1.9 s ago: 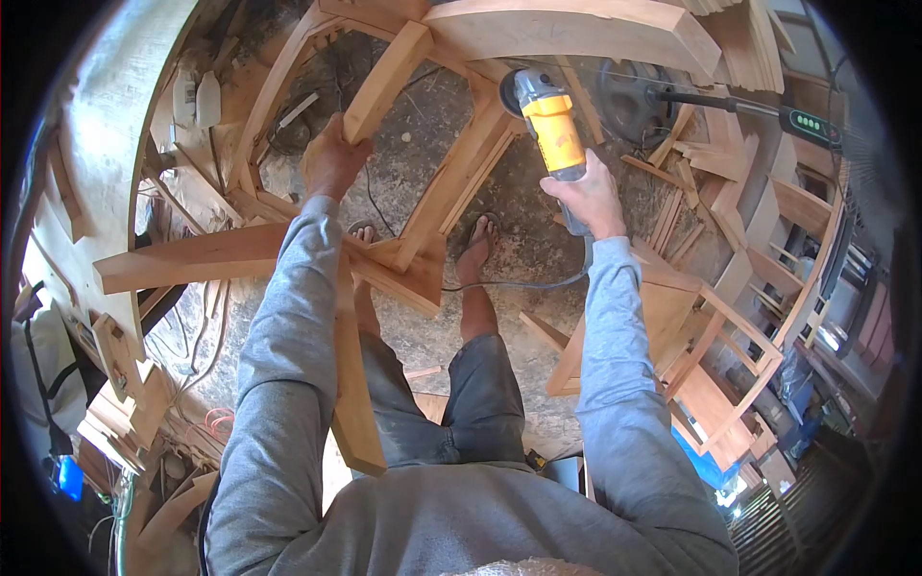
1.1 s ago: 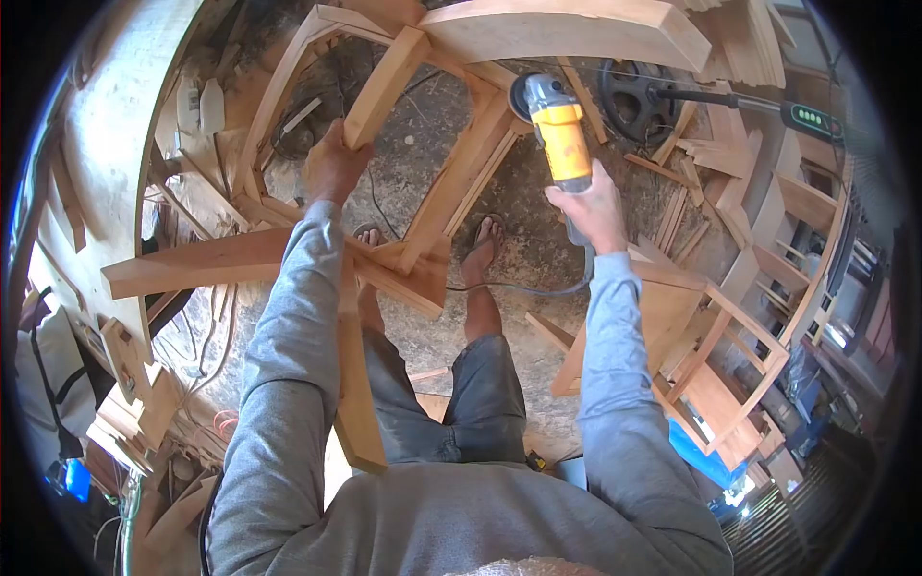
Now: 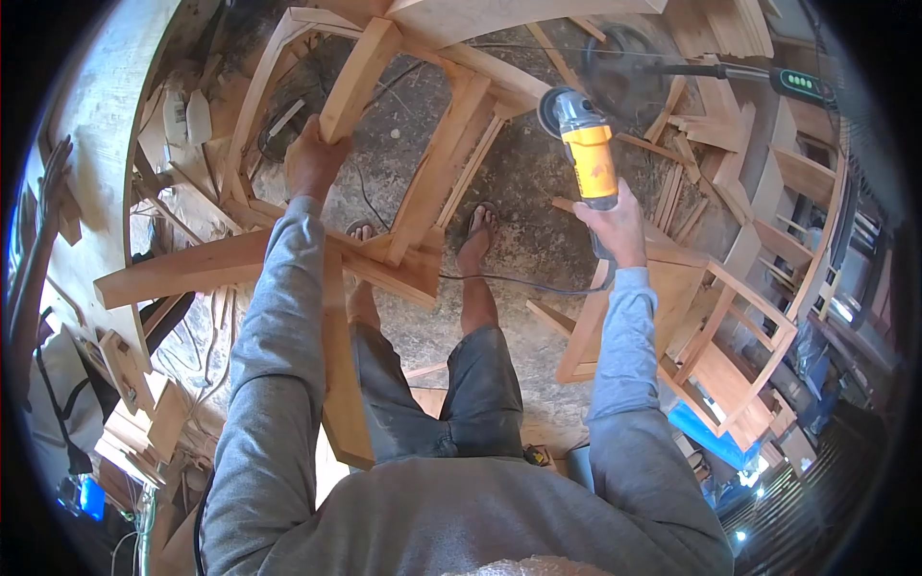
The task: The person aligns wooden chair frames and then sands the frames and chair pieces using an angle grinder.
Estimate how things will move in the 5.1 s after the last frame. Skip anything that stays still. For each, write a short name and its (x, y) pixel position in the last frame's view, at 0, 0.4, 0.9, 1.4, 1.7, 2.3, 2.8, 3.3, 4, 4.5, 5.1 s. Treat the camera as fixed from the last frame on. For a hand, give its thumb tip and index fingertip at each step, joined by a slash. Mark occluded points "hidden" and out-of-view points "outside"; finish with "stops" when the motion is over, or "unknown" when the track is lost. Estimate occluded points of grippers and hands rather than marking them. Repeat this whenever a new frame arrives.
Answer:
yellow angle grinder: (591, 160) (555, 133) (494, 98) (515, 118) (546, 138) (601, 161) (518, 111) (541, 125) (580, 196) (571, 192) (555, 170)
right hand: (579, 207)/(599, 185) (546, 183)/(569, 165) (493, 146)/(518, 128) (513, 166)/(539, 149) (540, 186)/(566, 169) (585, 205)/(605, 187) (513, 159)/(539, 143) (536, 174)/(562, 156) (559, 227)/(557, 219) (550, 217)/(547, 212) (533, 200)/(530, 192)

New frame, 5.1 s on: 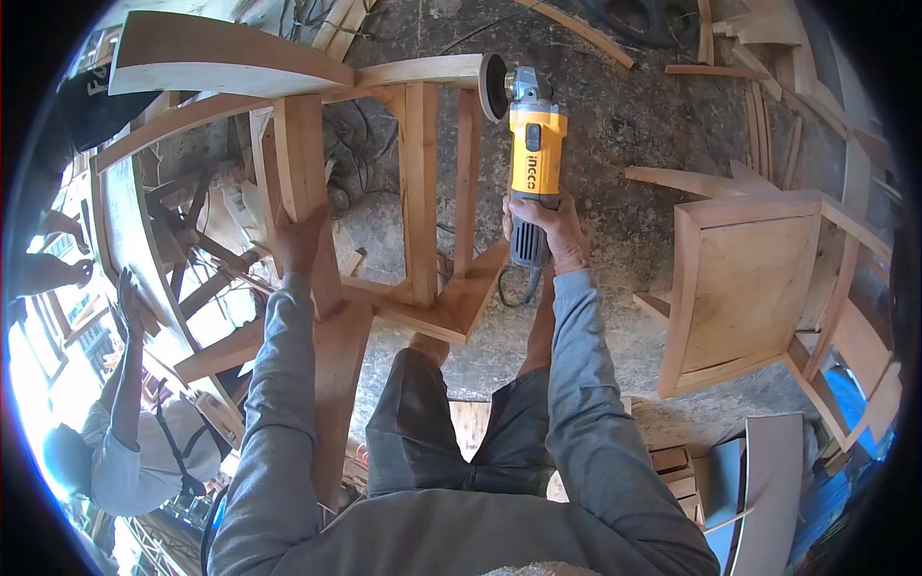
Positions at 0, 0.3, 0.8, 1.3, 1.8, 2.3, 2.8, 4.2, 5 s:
yellow angle grinder: (534, 153) (531, 153) (535, 154) (537, 157) (535, 156) (535, 159) (546, 162) (490, 190) (454, 329)
left hand: (327, 204)/(301, 200) (326, 205)/(302, 201) (326, 205)/(302, 200) (328, 204)/(299, 200) (327, 207)/(300, 202) (325, 206)/(299, 202) (327, 202)/(303, 199) (318, 207)/(302, 205) (307, 270)/(302, 253)
right hand: (513, 205)/(515, 193) (513, 199)/(512, 191) (517, 204)/(515, 192) (520, 207)/(516, 197) (518, 208)/(514, 195) (519, 206)/(515, 196) (525, 209)/(524, 200) (473, 261)/(499, 231) (444, 392)/(472, 372)

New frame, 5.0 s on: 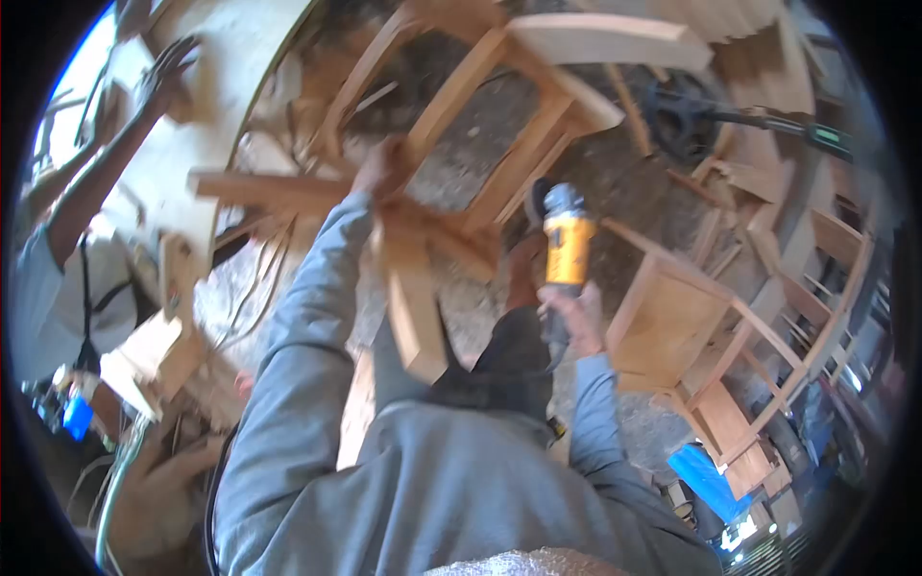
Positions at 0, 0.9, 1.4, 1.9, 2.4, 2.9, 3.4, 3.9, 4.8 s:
yellow angle grinder: (566, 251) (525, 335) (513, 384) (521, 390) (517, 389) (501, 396) (384, 359) (272, 286) (251, 252)
wooden chair frame: (439, 151) (421, 159) stops
left hand: (411, 157)/(405, 142) (374, 278)/(378, 256) (390, 287)/(418, 275) (417, 332)/(395, 293) (438, 297)/(409, 275) (399, 300)/(382, 282) (370, 401)/(380, 375) (282, 323)/(280, 295) (265, 291)/(265, 268)
right hand: (544, 289)/(553, 286) (488, 370)/(501, 358) (484, 408)/(497, 395) (495, 413)/(504, 398) (493, 412)/(502, 396) (480, 423)/(489, 404) (374, 395)/(394, 373) (255, 328)/(278, 302) (241, 301)/(265, 269)

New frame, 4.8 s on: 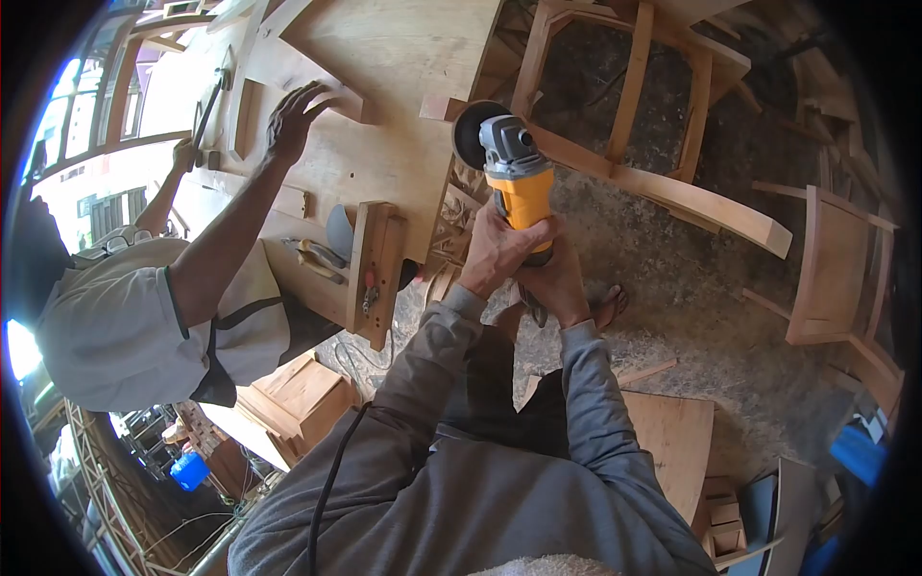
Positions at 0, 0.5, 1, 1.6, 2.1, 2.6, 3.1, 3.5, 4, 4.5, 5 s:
yellow angle grinder: (521, 192) (511, 179) (512, 189) (567, 209) (608, 215) (558, 198) (498, 197) (541, 213) (592, 223) (607, 210) (521, 185)
left hand: (556, 227)/(542, 209) (548, 215)/(540, 203) (551, 223)/(537, 204) (595, 241)/(581, 219) (623, 249)/(611, 233) (586, 233)/(573, 214) (534, 231)/(521, 208) (571, 246)/(558, 226) (612, 258)/(601, 242) (624, 245)/(614, 232) (549, 219)/(539, 205)
right hand: (503, 262)/(529, 222) (494, 256)/(523, 213) (495, 261)/(519, 218) (540, 263)/(563, 234) (575, 265)/(594, 245) (526, 256)/(549, 228) (472, 262)/(502, 220) (513, 269)/(537, 235) (556, 268)/(573, 247) (573, 258)/(585, 241) (483, 249)/(510, 217)

